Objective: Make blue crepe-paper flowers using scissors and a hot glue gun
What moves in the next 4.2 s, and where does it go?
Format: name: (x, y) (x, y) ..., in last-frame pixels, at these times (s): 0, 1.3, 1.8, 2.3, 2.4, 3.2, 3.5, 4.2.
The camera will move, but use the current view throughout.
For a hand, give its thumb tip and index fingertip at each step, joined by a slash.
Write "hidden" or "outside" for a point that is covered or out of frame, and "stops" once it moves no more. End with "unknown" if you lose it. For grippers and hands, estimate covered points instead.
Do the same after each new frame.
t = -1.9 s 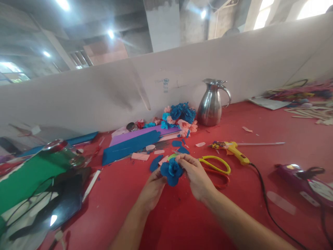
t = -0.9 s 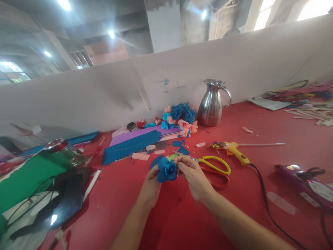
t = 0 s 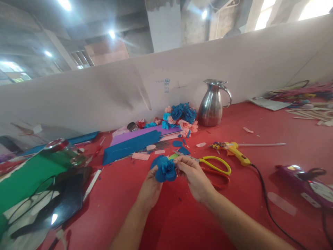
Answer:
blue crepe-paper flower: (166, 170) (164, 170) (164, 169) (163, 169) (162, 169) (163, 167) (164, 164) (165, 165)
right hand: (174, 162)/(176, 167) (175, 161)/(174, 163) (173, 164)/(174, 162) (175, 165)/(175, 159) (176, 164)/(175, 160) (174, 161)/(174, 164) (179, 157)/(179, 160) (174, 161)/(177, 167)

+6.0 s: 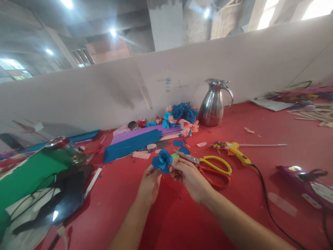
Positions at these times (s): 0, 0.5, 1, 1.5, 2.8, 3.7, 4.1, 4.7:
right hand: (172, 164)/(174, 168) (171, 165)/(173, 169) (170, 168)/(174, 166) (172, 167)/(175, 162) (165, 170)/(168, 172) (163, 174)/(168, 176) (167, 167)/(170, 168) (169, 166)/(170, 167)

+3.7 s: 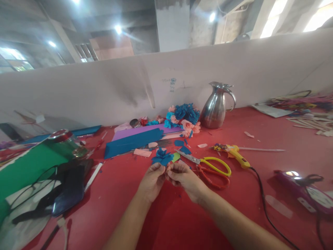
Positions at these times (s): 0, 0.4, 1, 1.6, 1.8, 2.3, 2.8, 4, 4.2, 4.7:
blue crepe-paper flower: (163, 158) (166, 157) (169, 157) (168, 164) (169, 164) (169, 156) (168, 157) (164, 156) stops
left hand: (166, 166)/(165, 166) (168, 165)/(167, 168) (171, 166)/(171, 167) (164, 168)/(167, 168) (163, 169)/(167, 171) (169, 166)/(170, 171) (170, 166)/(170, 170) (166, 164)/(166, 166) (166, 164)/(166, 168) (167, 164)/(164, 170)
right hand: (165, 171)/(170, 174) (170, 165)/(172, 165) (171, 163)/(172, 165) (170, 170)/(171, 169) (170, 170)/(172, 170) (172, 164)/(173, 167) (172, 164)/(171, 167) (171, 173)/(163, 163) stops

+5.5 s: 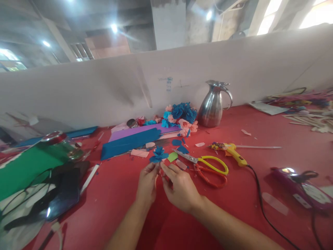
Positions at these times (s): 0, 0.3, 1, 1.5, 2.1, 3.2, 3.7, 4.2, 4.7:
blue crepe-paper flower: (159, 156) (159, 155) (160, 155) (155, 153) (146, 151) (136, 152) (143, 151) (150, 152) (155, 153)
blue paper petal: (183, 149) (183, 149) (183, 149) (183, 149) (183, 149) (179, 151) (180, 151) (175, 149) (168, 160)
left hand: (164, 164)/(162, 165) (163, 164)/(161, 166) (162, 163)/(161, 168) (160, 161)/(159, 164) (152, 158)/(150, 160) (142, 157)/(141, 163) (148, 158)/(148, 161) (155, 159)/(153, 161) (159, 162)/(157, 160)
right hand: (166, 179)/(159, 163) (167, 178)/(160, 164) (167, 177)/(160, 164) (168, 176)/(159, 174) (193, 153)/(190, 152) (188, 152)/(185, 153) (184, 156)/(183, 154) (183, 149)/(181, 152) (172, 156)/(175, 160)

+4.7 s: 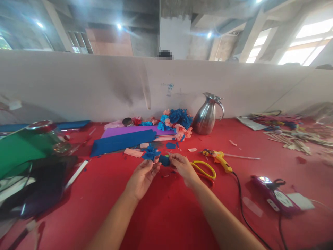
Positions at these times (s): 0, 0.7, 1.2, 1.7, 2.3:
blue crepe-paper flower: (151, 153) (151, 154) (147, 151) (146, 151) (144, 152)
left hand: (154, 162)/(153, 160) (152, 162)/(149, 160) (151, 161)/(149, 159) (151, 159)/(148, 159) (149, 158)/(147, 160)
right hand: (168, 157)/(170, 161) (171, 154)/(168, 159) (167, 160)/(169, 162) (174, 160)/(172, 155) (176, 149)/(173, 150)

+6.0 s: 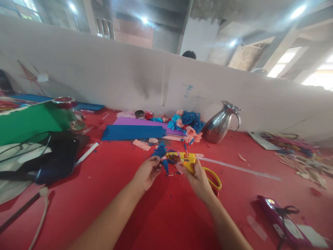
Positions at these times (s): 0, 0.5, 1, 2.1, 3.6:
blue crepe-paper flower: (160, 151) (159, 149) (158, 147) (168, 152) (169, 152)
yellow hot glue gun: (188, 159) (195, 157) (230, 164) (232, 168) (232, 168)
right hand: (182, 167)/(184, 161) (189, 164)/(190, 157) (226, 166)/(228, 170) (171, 162)/(169, 163) (173, 160)/(173, 163)

